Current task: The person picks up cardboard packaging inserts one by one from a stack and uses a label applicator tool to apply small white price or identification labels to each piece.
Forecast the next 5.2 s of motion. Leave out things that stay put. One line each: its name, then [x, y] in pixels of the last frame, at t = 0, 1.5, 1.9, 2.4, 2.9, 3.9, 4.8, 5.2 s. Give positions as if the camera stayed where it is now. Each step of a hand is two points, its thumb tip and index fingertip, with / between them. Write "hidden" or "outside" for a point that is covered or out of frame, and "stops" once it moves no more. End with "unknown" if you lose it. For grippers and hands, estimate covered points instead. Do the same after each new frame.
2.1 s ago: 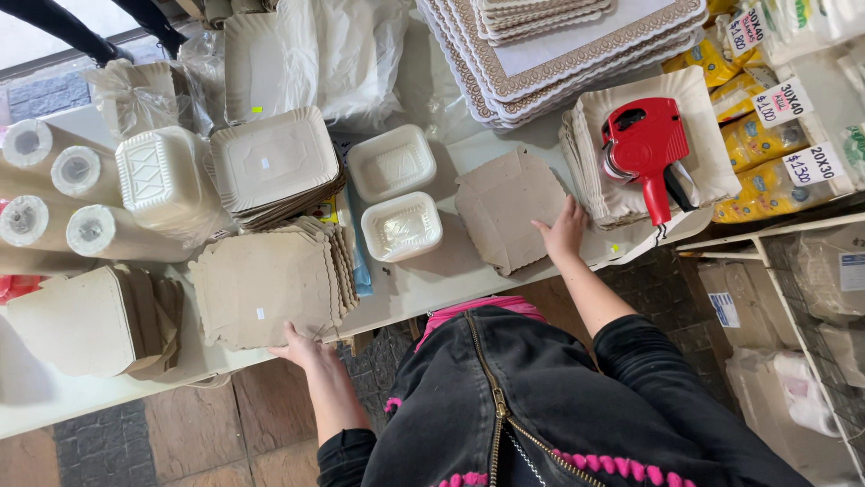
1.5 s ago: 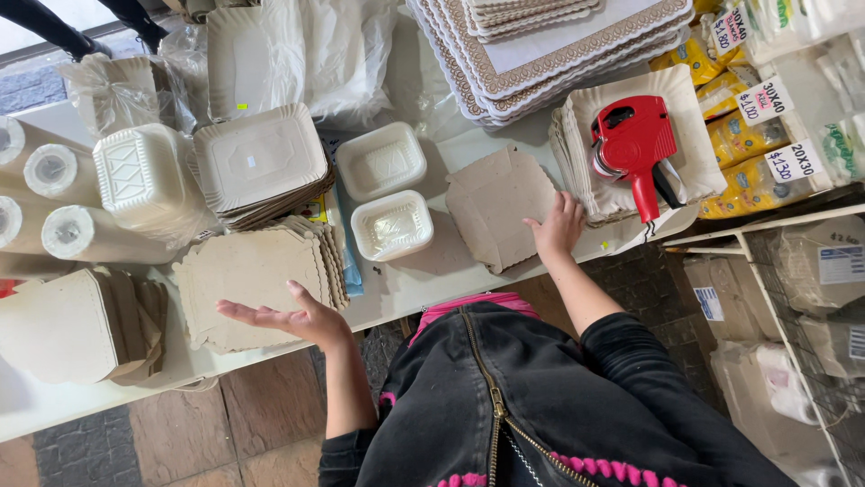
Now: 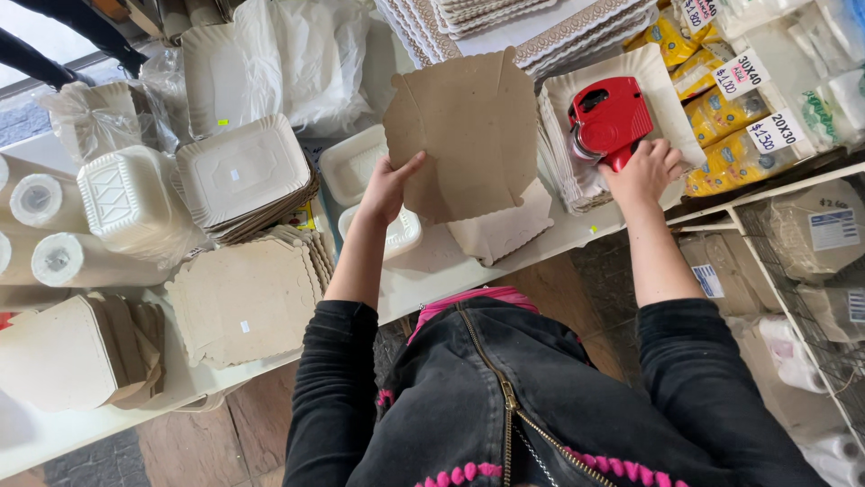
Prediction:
red label gun: [610, 119] [500, 174] [529, 208] [606, 117] [600, 124] [600, 124] [599, 117] [593, 111]
brown cardboard insert: [462, 137] [491, 122] [466, 113] [299, 216] [236, 311] [219, 309] stops
brown cardboard insert: [503, 230] [503, 230] [503, 230] [503, 230] [503, 230] [474, 196] [456, 144] [440, 135]
left hand: [433, 152]/[429, 149] [449, 145]/[450, 144] [426, 141]/[428, 137] [291, 256]/[256, 273] [243, 353]/[220, 378] [379, 265]/[322, 258] [428, 154]/[422, 154] [421, 144]/[416, 145]
right hand: [606, 168]/[641, 148] [475, 216]/[497, 196] [508, 251]/[522, 238] [606, 164]/[637, 142] [514, 205]/[526, 176] [523, 183]/[538, 172] [600, 168]/[634, 144] [573, 175]/[596, 157]

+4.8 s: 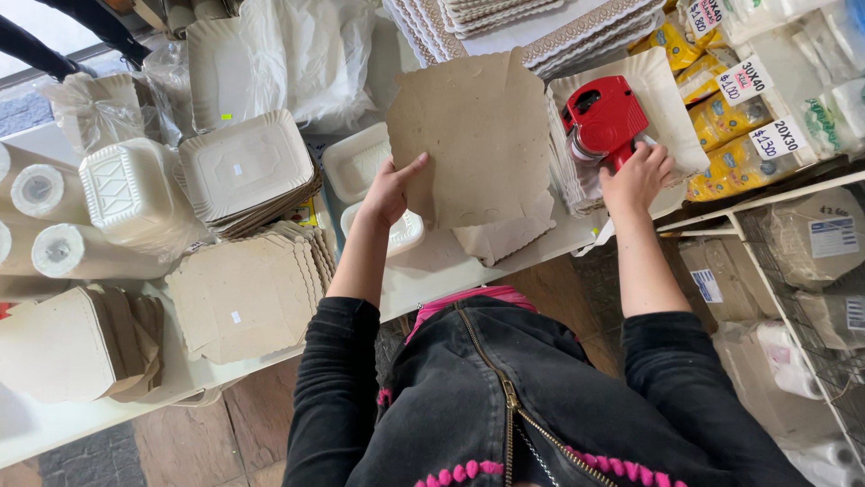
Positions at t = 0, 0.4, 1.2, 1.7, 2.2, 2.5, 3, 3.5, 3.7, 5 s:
red label gun: [604, 119] [599, 112] [489, 168] [600, 151] [605, 123] stops
brown cardboard insert: [470, 139] [453, 131] [484, 119] [439, 128] [277, 241] [242, 304] [244, 297] stops
brown cardboard insert: [507, 234] [507, 234] [507, 234] [507, 234] [507, 234] [507, 234] [507, 234] [466, 192] [465, 188] [487, 137]
left hand: [434, 152]/[428, 152] [428, 141]/[422, 143] [450, 139]/[445, 138] [409, 150]/[407, 150] [282, 273]/[251, 292] [248, 340]/[228, 359] [241, 343]/[228, 377] [249, 294]/[187, 332] [302, 270]/[233, 294] [448, 166]/[446, 165]
right hand: [605, 169]/[639, 146] [578, 176]/[602, 159] [470, 220]/[487, 206] [555, 208]/[575, 190] [602, 171]/[638, 152] [561, 179]/[581, 141] [504, 209]/[539, 180] [529, 195]/[542, 184] [505, 211]/[538, 185] [574, 151]/[571, 153]

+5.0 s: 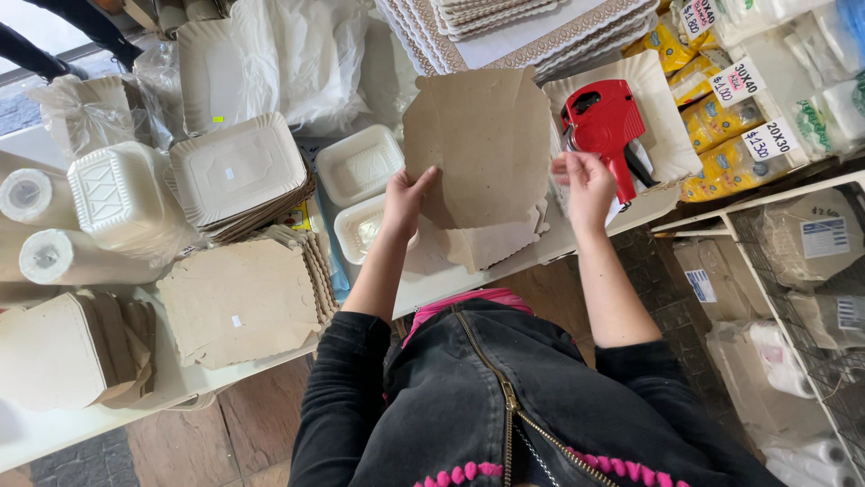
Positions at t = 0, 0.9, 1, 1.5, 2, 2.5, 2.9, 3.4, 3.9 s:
red label gun: [603, 124] [547, 164] [523, 165] [495, 178] [596, 136] stops
brown cardboard insert: [478, 149] [452, 131] [455, 132] [474, 129] [431, 160] [230, 272] [241, 303] stops
left hand: [443, 169]/[440, 168] [422, 153]/[423, 161] [425, 153]/[426, 163] [439, 159]/[437, 170] [399, 190]/[396, 190] [247, 315]/[253, 317] [255, 339]/[247, 353] [225, 338]/[192, 357] [379, 434]/[380, 442]
right hand: [568, 153]/[566, 155] [518, 216]/[513, 216] [504, 219]/[504, 230] [480, 219]/[495, 231] [589, 194]/[620, 174] [593, 166]/[644, 136] [558, 174]/[575, 145] [508, 219]/[528, 191] [503, 219]/[529, 192]

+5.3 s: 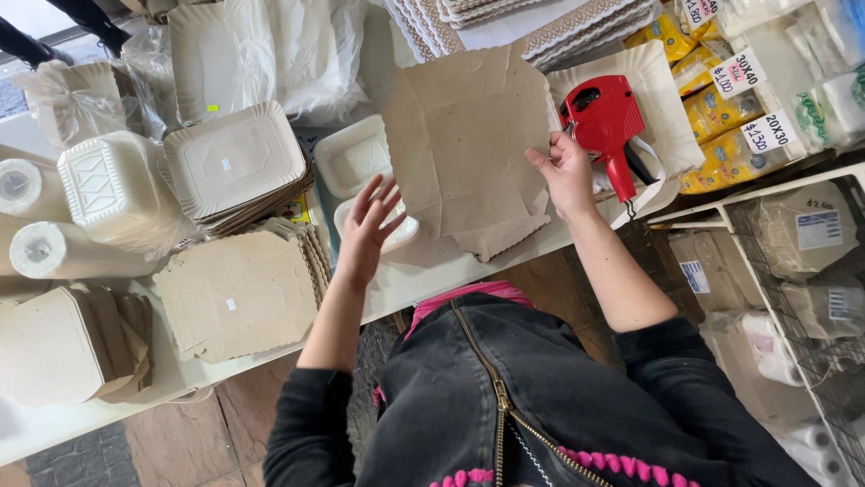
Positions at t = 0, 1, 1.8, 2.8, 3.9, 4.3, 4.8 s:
red label gun: [601, 119] [601, 121] [581, 137] [483, 181] [602, 128] stops
brown cardboard insert: [469, 142] [428, 137] [443, 142] [465, 141] [234, 287] [237, 305] [235, 296]
left hand: [384, 205]/[378, 180] [401, 178]/[396, 175] [415, 174]/[412, 171] [436, 179]/[433, 180] [247, 333]/[238, 335] [255, 342]/[254, 355] [258, 337]/[240, 381]
right hand: [529, 149]/[538, 140] [605, 164]/[656, 142] [569, 199]/[590, 180] [482, 235]/[494, 212] [595, 178]/[635, 156] [526, 204]/[537, 174] [506, 214]/[537, 180]

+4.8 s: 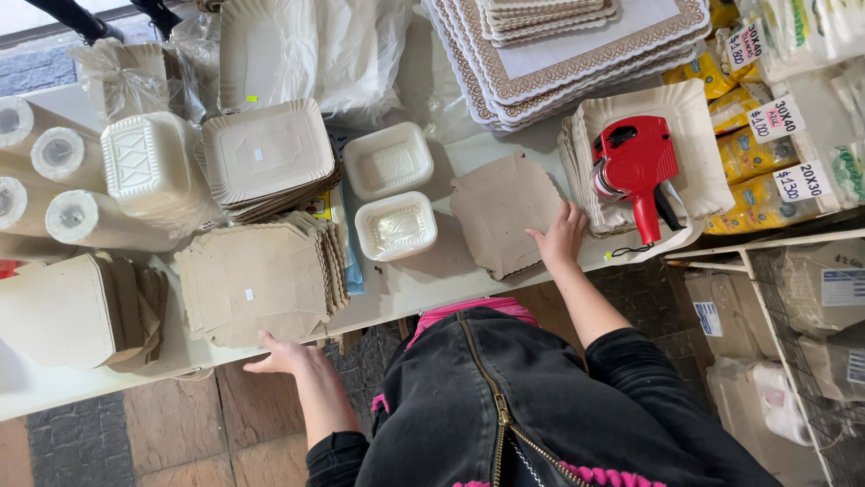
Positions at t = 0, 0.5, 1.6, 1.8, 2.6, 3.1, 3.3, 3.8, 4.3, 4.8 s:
red label gun: [635, 160] [635, 160] [635, 160] [635, 160] [637, 154] [636, 156] [637, 153] [570, 180] [516, 189] [547, 220]
brown cardboard insert: [508, 214] [515, 209] [555, 164] [530, 174] [487, 164] [477, 170] [482, 169] [503, 151] [521, 146] [498, 144]
left hand: [271, 325]/[247, 365] [254, 309]/[204, 343] [462, 193]/[462, 179] [464, 199]/[464, 195] [441, 190]/[437, 187] [437, 193]/[434, 189] [440, 191]/[438, 187] [459, 174]/[455, 175] [473, 176]/[467, 182] [456, 171]/[452, 169]
right hand: [528, 232]/[564, 202] [546, 212]/[564, 206] [582, 196]/[587, 186] [575, 205]/[623, 156] [625, 207]/[666, 186] [624, 203]/[665, 187] [632, 202]/[672, 187] [534, 236]/[549, 225] [499, 247]/[506, 244] [529, 273]/[549, 252]

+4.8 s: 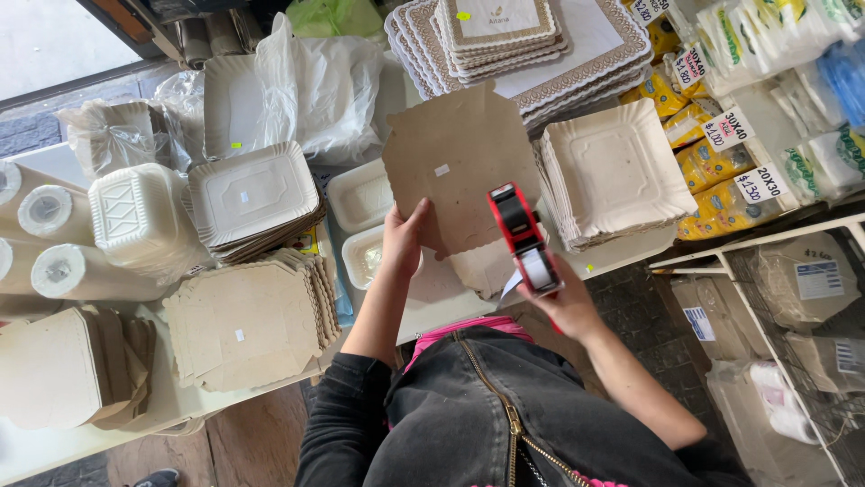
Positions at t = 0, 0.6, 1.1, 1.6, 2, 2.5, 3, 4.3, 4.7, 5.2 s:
red label gun: [522, 238] [620, 164] [613, 169] stops
brown cardboard insert: [461, 169] [324, 255] [238, 333] [245, 318] stops
brown cardboard insert: [487, 268] [487, 268] [487, 268] [487, 268] [487, 268] [487, 268] [487, 268] [485, 182] [468, 175] [461, 174]
left hand: [430, 198]/[426, 197] [305, 299]/[296, 317] [239, 383]/[245, 406] [264, 344]/[248, 392] [233, 371]/[213, 412] [268, 323]/[214, 348] outside [438, 214]/[435, 203] [441, 205]/[437, 202] [433, 206]/[428, 206]
right hand: [508, 289]/[525, 268] [611, 203]/[648, 196] [606, 204]/[637, 182] [540, 241]/[546, 219] [515, 250]/[543, 225] [530, 245]/[543, 226] [514, 249]/[539, 220] [536, 205]/[553, 199] [570, 198]/[593, 186] [603, 211]/[643, 189]

